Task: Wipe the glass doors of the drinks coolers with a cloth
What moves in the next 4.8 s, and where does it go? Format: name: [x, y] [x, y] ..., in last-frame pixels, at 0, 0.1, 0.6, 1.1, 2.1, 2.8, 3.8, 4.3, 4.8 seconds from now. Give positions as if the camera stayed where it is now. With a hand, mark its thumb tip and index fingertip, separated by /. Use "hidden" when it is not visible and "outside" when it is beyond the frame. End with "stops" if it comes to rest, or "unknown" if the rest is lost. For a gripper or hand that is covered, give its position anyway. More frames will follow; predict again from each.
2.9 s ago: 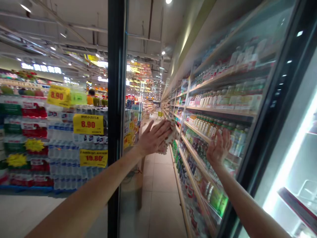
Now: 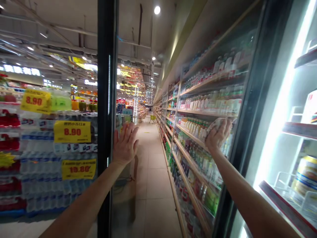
patterned beige cleaning cloth: [217, 130] [210, 127] [222, 145] [214, 149] [219, 155] [204, 149] [197, 154] [190, 142] [225, 135]
right hand: [213, 128]/[223, 118] [204, 127]/[212, 116] [215, 146]/[225, 137] [209, 148]/[218, 138] [212, 154]/[221, 145] [198, 153]/[202, 142] [189, 159]/[193, 148] [182, 147]/[184, 136] [219, 133]/[232, 125]

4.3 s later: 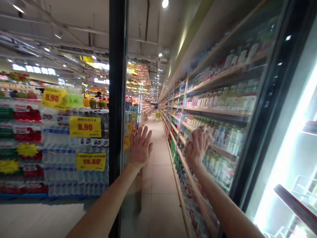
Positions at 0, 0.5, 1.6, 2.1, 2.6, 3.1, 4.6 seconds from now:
patterned beige cleaning cloth: [199, 139] [237, 133] [218, 121] [198, 125] [189, 129] [171, 155] [182, 135]
right hand: [190, 144]/[193, 133] [231, 131]/[245, 123] [209, 122]/[220, 110] [188, 130]/[193, 118] [182, 137]/[182, 126] [170, 162]/[164, 156] [179, 146]/[175, 138]

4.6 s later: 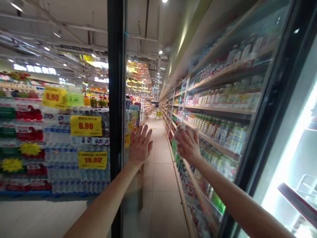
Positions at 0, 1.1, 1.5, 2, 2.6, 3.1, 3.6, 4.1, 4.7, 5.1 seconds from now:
patterned beige cleaning cloth: [183, 134] [216, 128] [195, 132] [201, 122] [170, 128] [175, 121] [178, 124] [164, 146] [149, 131] [157, 151]
left hand: [151, 141]/[151, 130] [151, 141]/[151, 130] [151, 140]/[152, 130] [151, 140]/[152, 130] [150, 141]/[151, 130] [150, 141]/[152, 130] [185, 128]/[183, 115] [167, 153]/[171, 141] [152, 139]/[158, 130] [157, 157]/[166, 150]
right hand: [180, 145]/[176, 137] [207, 134]/[210, 123] [192, 141]/[190, 130] [193, 131]/[191, 121] [169, 137]/[162, 130] [175, 129]/[172, 117] [192, 126]/[199, 110] [206, 126]/[210, 114] stops

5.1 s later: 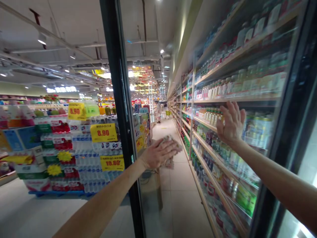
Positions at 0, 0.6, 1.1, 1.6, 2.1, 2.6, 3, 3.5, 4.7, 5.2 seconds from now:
patterned beige cleaning cloth: [167, 151] [165, 116] [159, 110] [158, 113] [163, 107] [159, 97] [165, 106] [149, 118] [186, 135] [187, 132]
left hand: [168, 157]/[176, 150] [169, 122]/[172, 110] [164, 116]/[166, 103] [162, 118]/[164, 105] [166, 109]/[167, 95] [165, 100]/[166, 84] [169, 110]/[172, 96] [154, 125]/[155, 112] [188, 143]/[199, 131] [189, 137]/[198, 126]

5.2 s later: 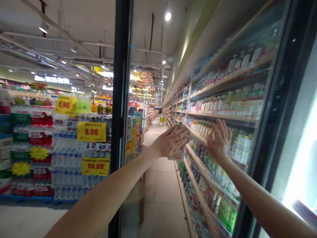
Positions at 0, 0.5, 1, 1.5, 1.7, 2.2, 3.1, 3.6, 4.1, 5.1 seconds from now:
patterned beige cleaning cloth: [179, 141] [177, 139] [177, 136] [182, 150] [176, 126] [171, 122] [255, 128] [236, 124] [243, 129] [198, 135]
left hand: [180, 146]/[190, 137] [178, 145]/[189, 136] [179, 143]/[189, 134] [183, 160]/[194, 152] [176, 130]/[181, 115] [159, 128]/[160, 113] [162, 131]/[161, 116] stops
right hand: [208, 134]/[211, 123] [209, 135]/[211, 123] [210, 135]/[211, 123] [211, 135]/[212, 123] [209, 136]/[211, 123] [163, 136]/[161, 125] [240, 130]/[249, 123] [234, 121]/[235, 116] [235, 130]/[239, 120] [192, 141]/[186, 134]

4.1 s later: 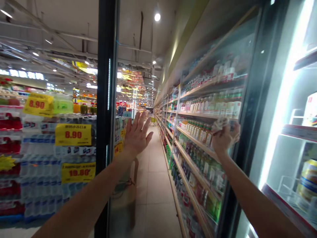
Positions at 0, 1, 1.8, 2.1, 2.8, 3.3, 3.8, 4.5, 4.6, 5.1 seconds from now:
patterned beige cleaning cloth: [225, 128] [186, 135] [218, 109] [173, 124] [191, 143] [208, 153] [204, 160] [188, 150] [179, 154] [174, 157]
right hand: [219, 129]/[222, 120] [181, 141]/[176, 134] [210, 108]/[215, 99] [169, 131]/[162, 125] [187, 149]/[182, 143] [203, 156]/[202, 147] [199, 165]/[202, 154] [182, 156]/[183, 144] [177, 159]/[173, 148] [174, 163]/[168, 154]

